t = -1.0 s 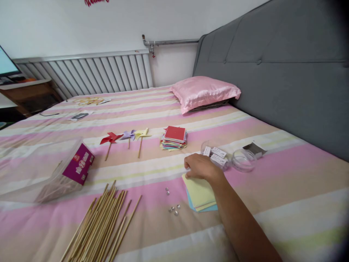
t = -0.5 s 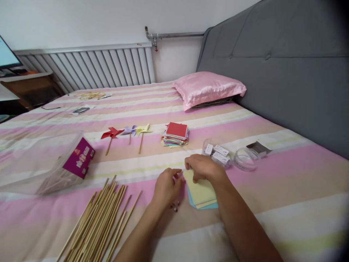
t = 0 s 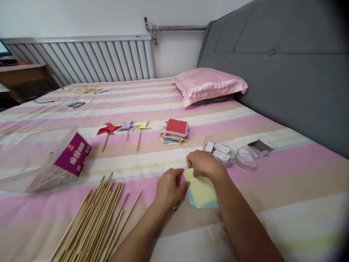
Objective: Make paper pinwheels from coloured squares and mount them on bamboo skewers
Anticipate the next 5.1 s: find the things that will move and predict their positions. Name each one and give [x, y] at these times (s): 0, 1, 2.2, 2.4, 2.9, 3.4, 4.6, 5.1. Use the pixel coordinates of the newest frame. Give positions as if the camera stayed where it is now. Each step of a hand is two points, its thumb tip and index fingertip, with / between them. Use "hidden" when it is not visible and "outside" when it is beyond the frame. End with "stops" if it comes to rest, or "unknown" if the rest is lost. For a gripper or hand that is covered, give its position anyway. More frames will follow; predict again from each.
pale yellow paper square: [201, 187] [179, 168] [163, 166] stops
left hand: [187, 183]/[186, 173] [176, 169]/[175, 177] [168, 177]/[162, 165] [165, 176]/[158, 164] [165, 174]/[162, 161] [160, 172]/[155, 162] [162, 171]/[157, 161] [161, 171]/[154, 161]
right hand: [199, 174]/[191, 168] [179, 149]/[179, 152] [166, 172]/[162, 161] [167, 172]/[165, 159] stops

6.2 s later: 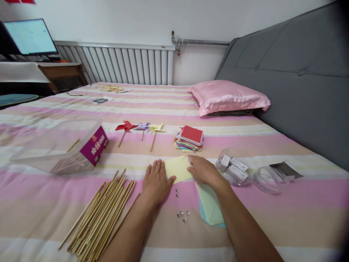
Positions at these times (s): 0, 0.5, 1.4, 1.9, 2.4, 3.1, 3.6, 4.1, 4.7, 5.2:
pale yellow paper square: [178, 170] [178, 169] [175, 159] [169, 170] [173, 177] [174, 182] [174, 182] [176, 182] [176, 179] [172, 168]
left hand: [173, 176]/[163, 162] [171, 174]/[162, 161] [162, 157]/[164, 155] [165, 162]/[166, 160] [169, 166]/[173, 164] [173, 170]/[178, 168] [175, 170]/[180, 170] [179, 179]/[181, 169] [178, 175]/[178, 169] [174, 167]/[172, 160]
right hand: [190, 168]/[188, 163] [190, 170]/[188, 162] [184, 158]/[180, 152] [181, 159]/[181, 151] [190, 180]/[181, 180] [182, 185]/[184, 187] [182, 179]/[186, 182] [184, 179]/[187, 182] [182, 175]/[184, 175] [177, 166]/[178, 142]

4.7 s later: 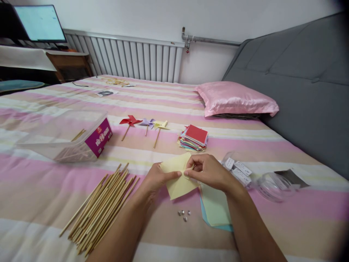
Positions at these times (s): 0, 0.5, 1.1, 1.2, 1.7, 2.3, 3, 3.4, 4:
pale yellow paper square: [180, 176] [177, 166] [182, 167] [183, 168] [181, 170] [172, 162] [170, 160] stops
left hand: [183, 173]/[182, 166] [180, 164]/[177, 158] [177, 162]/[181, 161] [177, 162]/[181, 162] [183, 168]/[181, 164] [173, 160]/[172, 157] stops
right hand: [187, 173]/[189, 173] [182, 164]/[184, 140] [186, 164]/[186, 145] [186, 164]/[186, 145] [183, 166]/[182, 147] [190, 158]/[189, 143] [181, 174]/[174, 172] [175, 172]/[176, 173] [175, 161]/[177, 164]

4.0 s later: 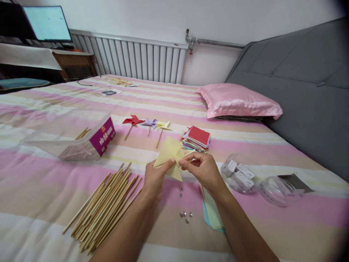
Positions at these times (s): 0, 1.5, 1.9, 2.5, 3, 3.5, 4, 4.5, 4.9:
pale yellow paper square: [173, 158] [175, 158] [173, 157] [175, 157] [182, 161] [184, 172] [181, 168] stops
left hand: [176, 160]/[175, 156] [181, 161]/[178, 159] [175, 157]/[174, 153] [178, 159]/[176, 154] [175, 158]/[180, 161] [187, 170]/[187, 168] [183, 164]/[183, 163] [182, 163]/[182, 160] [180, 164]/[180, 161]
right hand: [179, 162]/[181, 164] [180, 160]/[183, 165] [179, 161]/[188, 151] [179, 158]/[180, 158] [186, 159]/[186, 160] [185, 169]/[190, 171] [182, 165]/[182, 164] [187, 158]/[188, 162] [194, 149]/[194, 149]

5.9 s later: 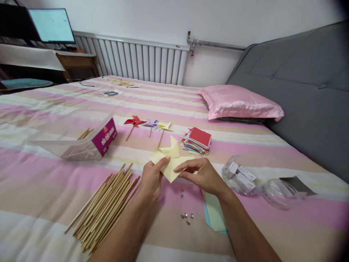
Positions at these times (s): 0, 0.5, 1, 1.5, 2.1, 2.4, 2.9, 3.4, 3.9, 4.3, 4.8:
pale yellow paper square: [171, 159] [171, 157] [173, 158] [175, 157] [175, 157] [176, 158] [179, 161] [184, 173] [184, 174] [182, 170] [180, 168]
left hand: [170, 156]/[170, 152] [173, 157]/[171, 154] [175, 158]/[174, 156] [178, 159]/[178, 159] [177, 159]/[176, 159] [175, 157]/[175, 154] [180, 160]/[180, 159] [185, 167]/[185, 170] [188, 173]/[183, 175] [183, 168]/[180, 170] [180, 165]/[178, 168]
right hand: [179, 174]/[173, 171] [176, 168]/[176, 168] [179, 159]/[179, 162] [180, 160]/[180, 162] [179, 161]/[180, 163] [180, 159]/[190, 147] [181, 160]/[187, 147] [187, 170]/[187, 149] [185, 173]/[187, 148] [186, 165]/[191, 144] [198, 149]/[206, 138]

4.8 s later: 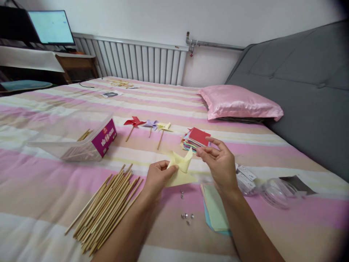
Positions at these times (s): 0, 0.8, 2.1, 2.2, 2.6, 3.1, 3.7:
pale yellow paper square: [180, 168] [167, 159] [169, 155] [170, 155] [171, 155] [172, 155] [173, 155]
left hand: [180, 166]/[178, 169] [167, 158]/[164, 160] [171, 160]/[169, 165] [172, 160]/[171, 164] [173, 159]/[172, 163] [175, 161]/[176, 163] [176, 161]/[178, 163]
right hand: [198, 149]/[206, 138] [173, 178]/[165, 169] [173, 165]/[172, 168] [173, 164]/[172, 168] [176, 161]/[175, 164] [177, 161]/[177, 164] [177, 162]/[179, 167]

